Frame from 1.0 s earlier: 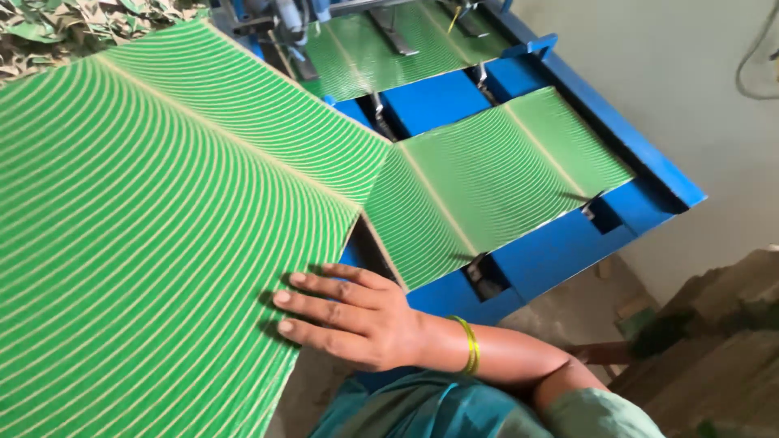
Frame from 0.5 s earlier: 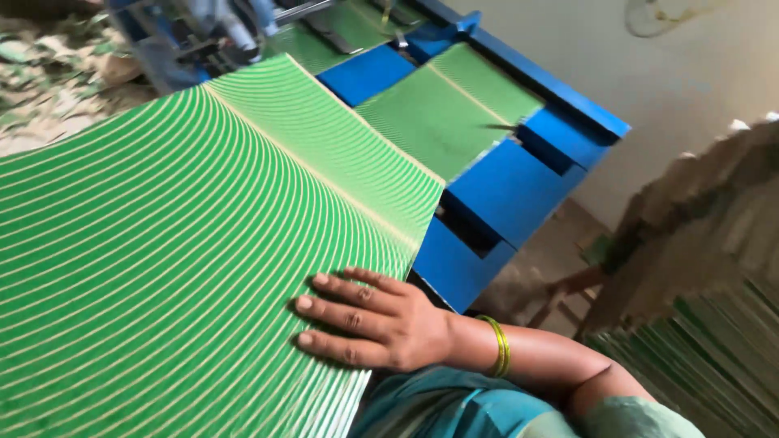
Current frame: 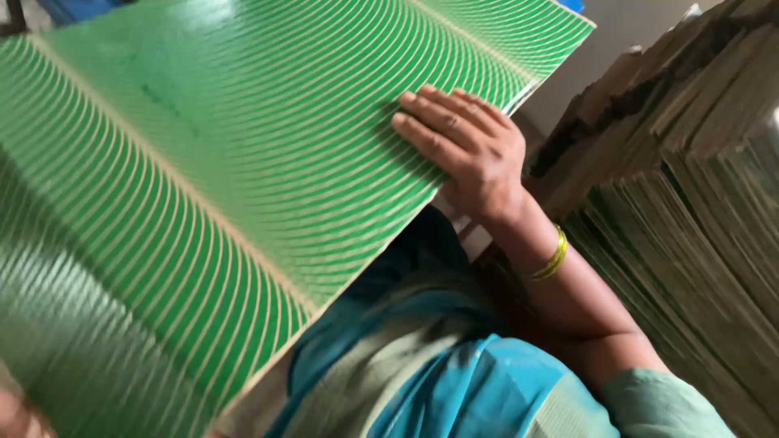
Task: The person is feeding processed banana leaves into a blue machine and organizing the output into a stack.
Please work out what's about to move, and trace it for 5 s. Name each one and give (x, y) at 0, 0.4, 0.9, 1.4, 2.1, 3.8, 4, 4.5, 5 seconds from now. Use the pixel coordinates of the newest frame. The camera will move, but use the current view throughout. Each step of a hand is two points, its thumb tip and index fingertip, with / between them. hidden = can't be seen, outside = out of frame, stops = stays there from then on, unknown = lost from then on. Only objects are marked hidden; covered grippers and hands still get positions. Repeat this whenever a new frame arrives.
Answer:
green leaf-patterned sheet: (231, 170) (322, 200) (390, 157) (415, 138) (442, 135) (414, 23) stops
right hand: (410, 144)/(394, 115) (445, 189)/(433, 158) (452, 215)/(432, 188) (462, 212)/(449, 199) (495, 193)/(485, 173) (479, 117)/(464, 91) (479, 120)/(465, 101) unknown

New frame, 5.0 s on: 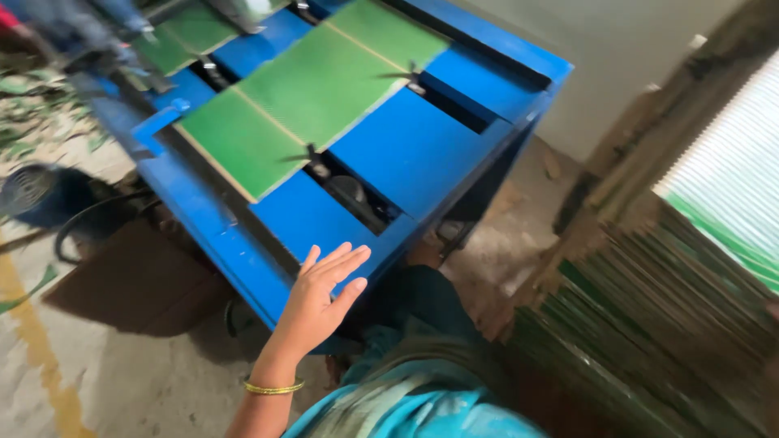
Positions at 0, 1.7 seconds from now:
green leaf-patterned sheet: (736, 176) (293, 243)

